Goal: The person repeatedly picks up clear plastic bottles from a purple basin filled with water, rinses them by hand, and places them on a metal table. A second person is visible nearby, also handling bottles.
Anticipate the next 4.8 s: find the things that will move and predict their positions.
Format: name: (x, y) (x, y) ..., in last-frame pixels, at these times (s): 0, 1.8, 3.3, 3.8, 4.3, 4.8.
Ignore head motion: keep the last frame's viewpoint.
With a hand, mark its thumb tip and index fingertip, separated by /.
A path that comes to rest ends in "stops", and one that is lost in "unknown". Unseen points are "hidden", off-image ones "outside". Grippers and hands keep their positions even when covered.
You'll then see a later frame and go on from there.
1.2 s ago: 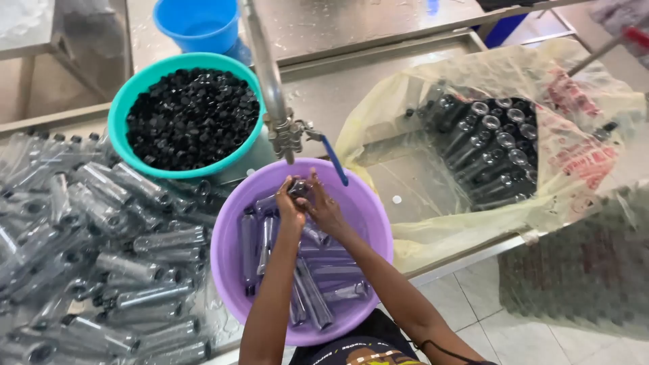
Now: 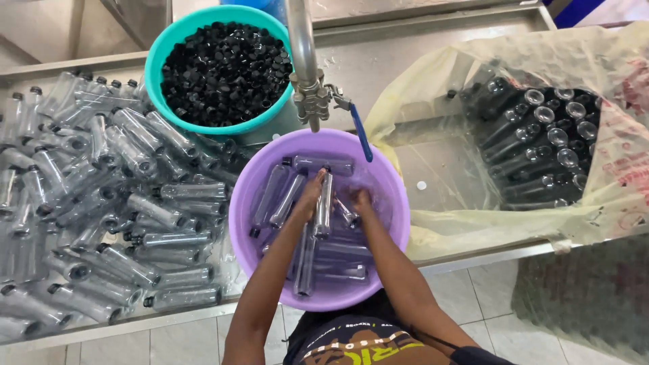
clear plastic bottle with black neck: (324, 203) (360, 163) (332, 142) (325, 159) stops
left hand: (323, 167)/(324, 178) (348, 151)/(357, 151) (356, 178)/(345, 164) (349, 181)/(338, 169) (345, 181)/(338, 170) (343, 180)/(339, 172)
right hand: (353, 186)/(348, 187) (341, 169)/(351, 155) (356, 176)/(371, 175) (349, 176)/(361, 177) stops

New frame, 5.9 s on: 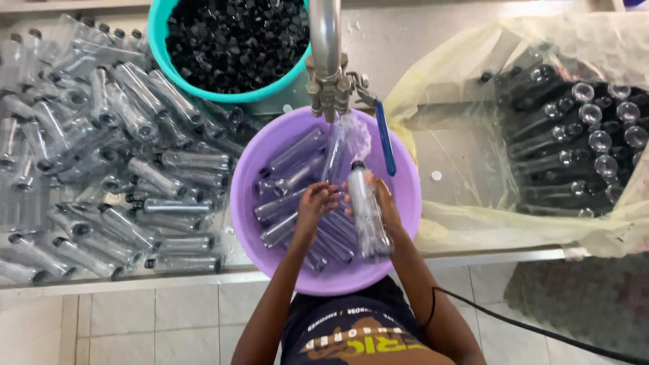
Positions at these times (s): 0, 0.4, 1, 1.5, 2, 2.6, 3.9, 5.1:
clear plastic bottle with black neck: (335, 152) (335, 152) (335, 152) (335, 152) (335, 152) (335, 152) (347, 171) (343, 193)
clear plastic bottle with black neck: (367, 213) (350, 195) (336, 181) (355, 164) (232, 148) (203, 136) (194, 142) (194, 142)
left hand: (326, 189)/(327, 182) (356, 185)/(355, 177) (342, 155)/(351, 163) (339, 140)/(363, 146) (201, 138)/(217, 134) (191, 134)/(165, 149) (266, 226)/(258, 217) (265, 234)/(265, 226)
right hand: (369, 179)/(346, 185) (363, 164)/(367, 157) (374, 133)/(361, 133) (398, 158)/(387, 161) (386, 203)/(380, 202) (377, 201)/(375, 198) (338, 170)/(354, 154) (340, 178)/(354, 154)

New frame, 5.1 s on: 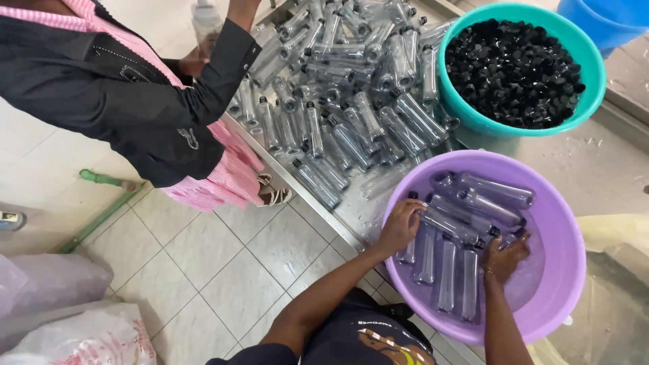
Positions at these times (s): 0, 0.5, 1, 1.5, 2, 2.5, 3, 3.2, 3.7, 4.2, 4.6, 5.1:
clear plastic bottle with black neck: (506, 246) (522, 249) (533, 271) (575, 308) (557, 302) (560, 297) (538, 266) (527, 256) (549, 243) (559, 245) (552, 253) (546, 247)
right hand: (495, 235)/(531, 230) (507, 237)/(544, 227) (567, 251)/(552, 238) (570, 275)/(538, 258) (553, 273)/(541, 259) (545, 266)/(532, 257) (506, 238)/(528, 228) (501, 235)/(524, 227) (504, 234)/(536, 233) (505, 237)/(532, 238) (502, 238)/(520, 241) (499, 237)/(519, 241)

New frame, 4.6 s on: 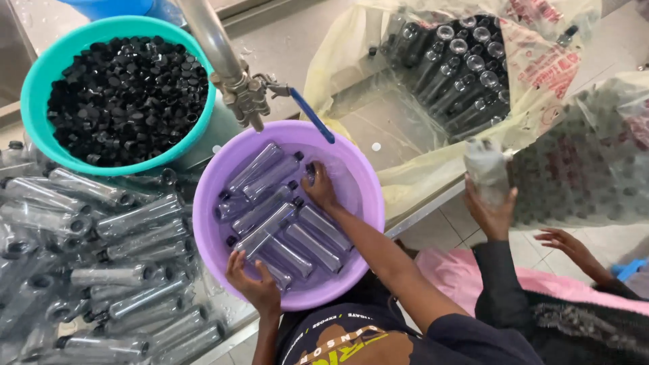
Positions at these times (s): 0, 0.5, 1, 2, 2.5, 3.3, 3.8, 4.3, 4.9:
clear plastic bottle with black neck: (315, 181) (314, 186) (317, 183) (316, 187) (318, 186) (317, 183) (332, 197) (322, 208) (323, 203)
right hand: (303, 175)/(310, 159) (300, 178)/(309, 162) (306, 176)/(316, 160) (304, 179)/(314, 162) (305, 180)/(317, 161) (300, 179)/(313, 158) (311, 177)/(314, 160) (307, 176)/(306, 174) (315, 171)/(312, 174)

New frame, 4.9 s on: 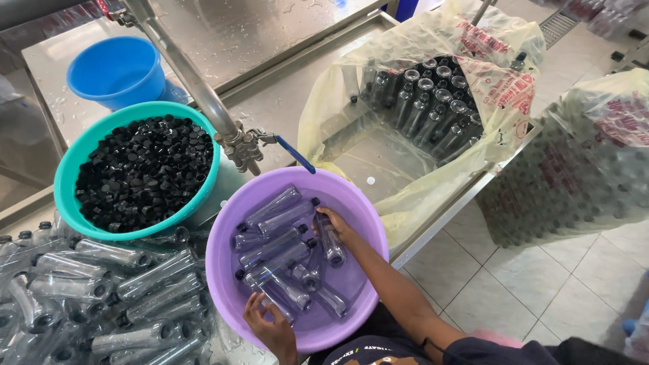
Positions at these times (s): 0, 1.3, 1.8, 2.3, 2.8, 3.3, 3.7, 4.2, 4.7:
clear plastic bottle with black neck: (329, 238) (328, 240) (330, 240) (327, 240) (336, 243) (337, 245) (334, 268) (347, 242) (357, 253)
right hand: (316, 209)/(314, 213) (316, 212)/(311, 223) (311, 213)/(313, 222) (308, 215)/(304, 227) (318, 213)/(319, 207) (316, 214)/(316, 215) (310, 241)/(311, 213) (324, 215)/(317, 222) (327, 217)/(317, 227)

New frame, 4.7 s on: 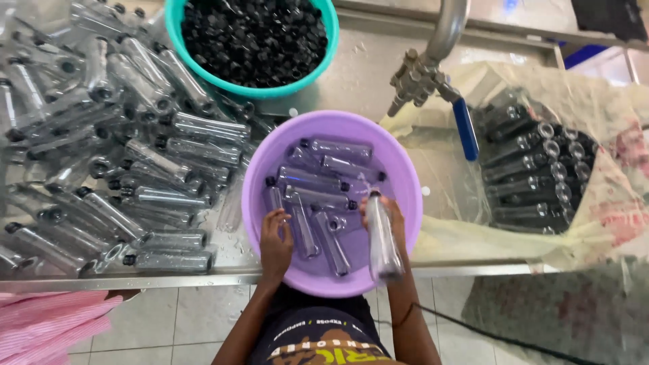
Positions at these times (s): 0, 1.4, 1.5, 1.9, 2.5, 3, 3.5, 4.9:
clear plastic bottle with black neck: (382, 236) (316, 181) (317, 176) (324, 169) (332, 165) (333, 161) (332, 153) (331, 167)
left hand: (283, 221)/(288, 214) (312, 161)/(326, 171) (313, 156)/(328, 166) (329, 151)/(335, 159) (333, 164)/(348, 165) (339, 160)/(331, 153) (330, 144)/(337, 150) (325, 150)/(339, 161)
right hand: (380, 189)/(364, 191) (333, 172)/(333, 178) (333, 174)/(329, 178) (351, 145)/(345, 142) (334, 166)/(332, 157) (361, 160)/(354, 159) (334, 160)/(328, 149) (346, 145)/(334, 142)

